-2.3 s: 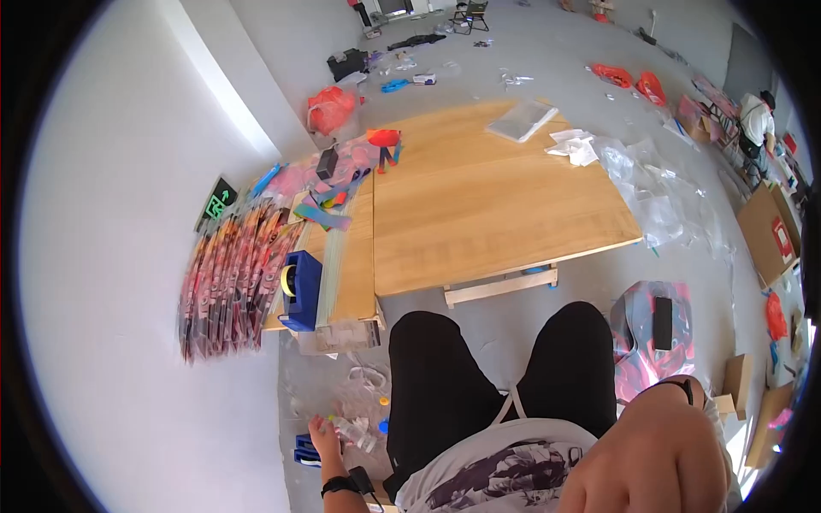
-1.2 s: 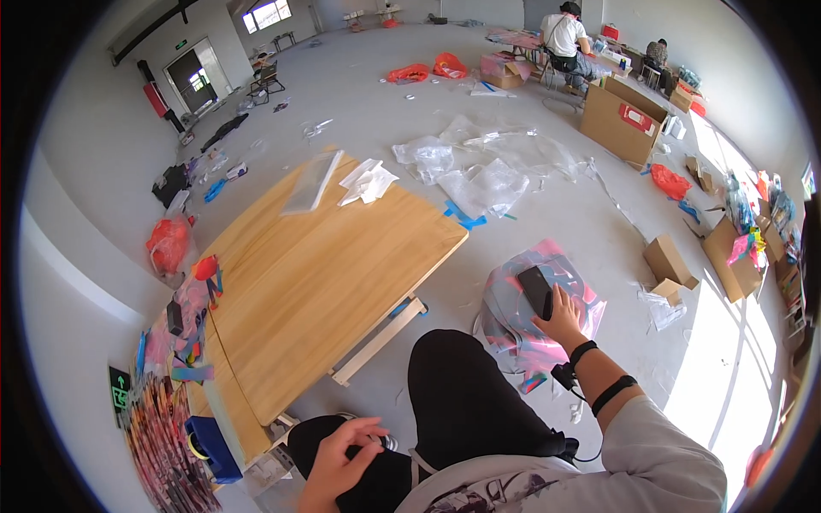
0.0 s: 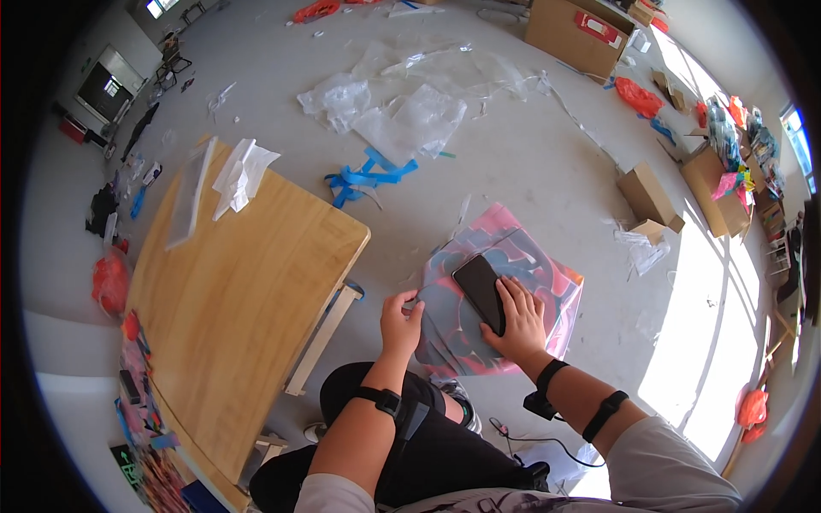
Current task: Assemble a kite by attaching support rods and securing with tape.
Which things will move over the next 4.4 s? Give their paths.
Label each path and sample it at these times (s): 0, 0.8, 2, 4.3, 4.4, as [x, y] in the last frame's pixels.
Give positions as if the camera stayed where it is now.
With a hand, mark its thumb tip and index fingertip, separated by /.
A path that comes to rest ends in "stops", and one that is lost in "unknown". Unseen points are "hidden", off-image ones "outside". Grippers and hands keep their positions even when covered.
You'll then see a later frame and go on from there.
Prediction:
black smartphone: [481, 291] [481, 291] [472, 253] [485, 304] [485, 304]
pink cartoon-printed kite sheet: [494, 301] [496, 303] [476, 307] [256, 408] [261, 400]
left hand: [422, 305]/[414, 292] [428, 300]/[421, 300] [495, 341]/[487, 332] [212, 439]/[204, 434] [214, 434]/[205, 427]
right hand: [487, 327]/[501, 280] [488, 328]/[501, 281] [516, 256]/[455, 234] [187, 306]/[162, 288] [194, 302]/[171, 282]

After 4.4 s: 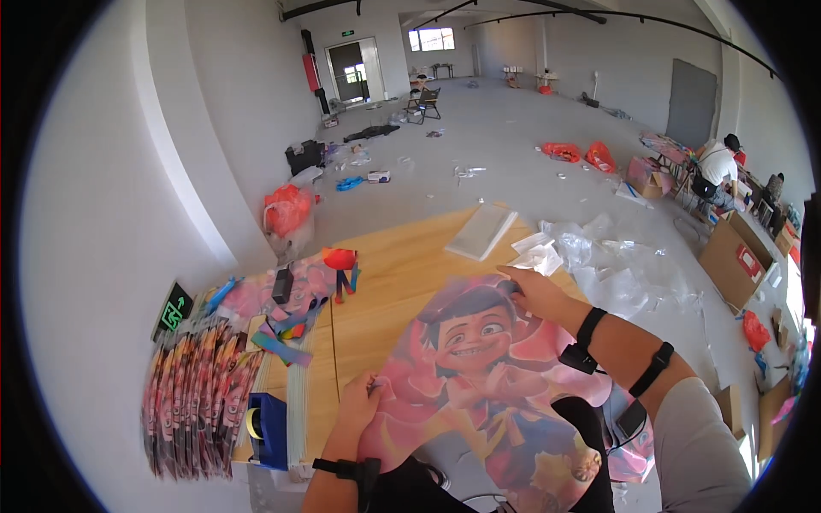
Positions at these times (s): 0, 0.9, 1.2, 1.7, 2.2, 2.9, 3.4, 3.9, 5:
pink cartoon-printed kite sheet: [494, 391] [442, 351] [445, 352] [440, 346] [441, 352] [430, 342] [431, 330] stops
left hand: [381, 390]/[376, 379] [443, 392]/[427, 366] [449, 384]/[434, 358] [432, 367]/[422, 344] [357, 354]/[343, 350] [345, 330]/[337, 333] [362, 328]/[349, 314] [467, 443]/[463, 401] [462, 384]/[448, 359]
right hand: [516, 301]/[502, 276] [473, 393]/[475, 365] [475, 381]/[477, 356] [515, 405]/[514, 397] [495, 424]/[496, 415] [491, 427]/[489, 433] [489, 422]/[487, 429] [491, 419]/[490, 420] [487, 412]/[481, 420]

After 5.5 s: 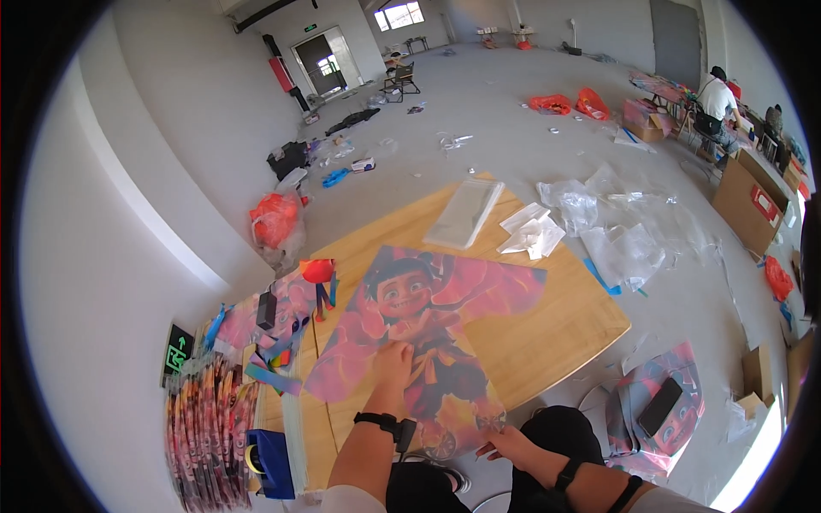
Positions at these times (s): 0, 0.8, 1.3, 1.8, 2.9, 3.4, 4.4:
left hand: [404, 350]/[402, 346] [333, 340]/[326, 341] [321, 331]/[310, 324] [452, 438]/[449, 402] [485, 479]/[493, 463] [488, 469]/[496, 456] [316, 448]/[308, 446]
right hand: [480, 432]/[475, 440] [492, 428]/[484, 443] [485, 433]/[477, 443] [480, 430]/[471, 439] [501, 471]/[493, 476] [501, 477]/[498, 470] [504, 462]/[501, 458]

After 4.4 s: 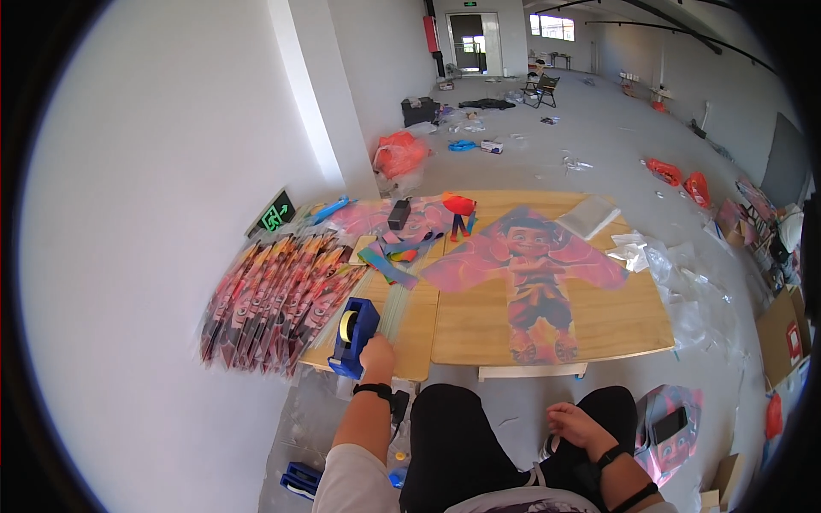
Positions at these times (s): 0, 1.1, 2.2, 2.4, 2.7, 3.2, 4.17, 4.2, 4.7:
thin white support rod: hidden [457, 421] [619, 376] [626, 378] [618, 368] [616, 371] [551, 400] [529, 399] [485, 423]
left hand: [390, 347]/[381, 343] [423, 459]/[422, 457] [382, 400]/[383, 394] [386, 395]/[385, 385] [381, 394]/[377, 387] [383, 400]/[378, 395] [383, 389]/[383, 384] [383, 387]/[383, 381] [404, 393]/[399, 365]
right hand: [551, 415]/[548, 412] [522, 436]/[509, 426] [587, 407]/[578, 411] [589, 409]/[580, 412] [579, 410]/[570, 413] [577, 412]/[569, 415] [575, 423]/[566, 416] [575, 425]/[565, 418] [567, 446]/[555, 443]

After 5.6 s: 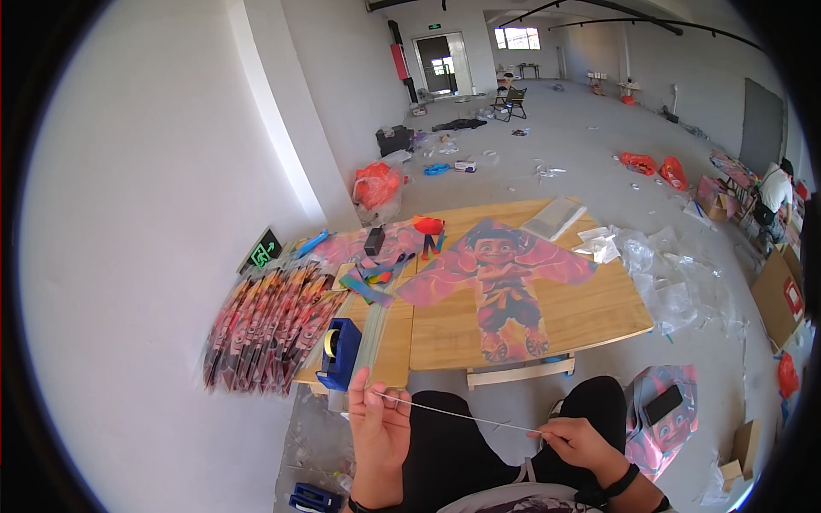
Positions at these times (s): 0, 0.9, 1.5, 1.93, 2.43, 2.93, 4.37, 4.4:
thin white support rod: [455, 414] [463, 386] [485, 315] [499, 296] [501, 289] stops
left hand: [369, 395]/[361, 370] [411, 347]/[391, 332] [463, 263]/[462, 257] [479, 262]/[482, 253] stops
right hand: [543, 437]/[533, 435] [532, 432]/[518, 425] [515, 381]/[518, 381] [514, 334]/[519, 335] [514, 337]/[517, 324] [515, 338]/[514, 319] stops

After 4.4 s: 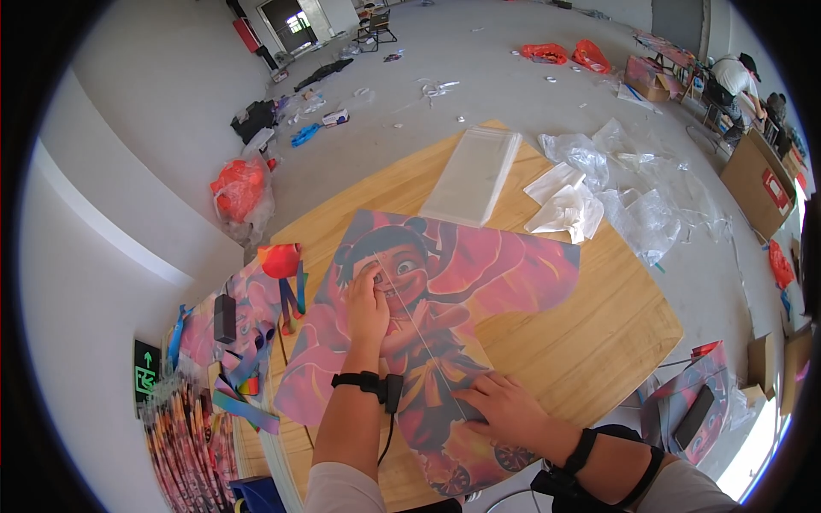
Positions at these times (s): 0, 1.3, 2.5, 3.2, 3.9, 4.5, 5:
thin white support rod: [421, 337] [394, 287] [389, 279] [389, 280] [389, 280] [390, 280] [399, 289]
left hand: [377, 289]/[379, 269] [388, 289]/[381, 265] [381, 291]/[379, 267] [383, 290]/[379, 266] [384, 291]/[379, 266] [384, 291]/[379, 267] [325, 294]/[334, 280]
right hand: [470, 425]/[459, 395] [439, 369]/[438, 346] [428, 366]/[421, 343] [425, 364]/[419, 346] [425, 363]/[421, 344] [429, 360]/[425, 340] [460, 385]/[446, 366]

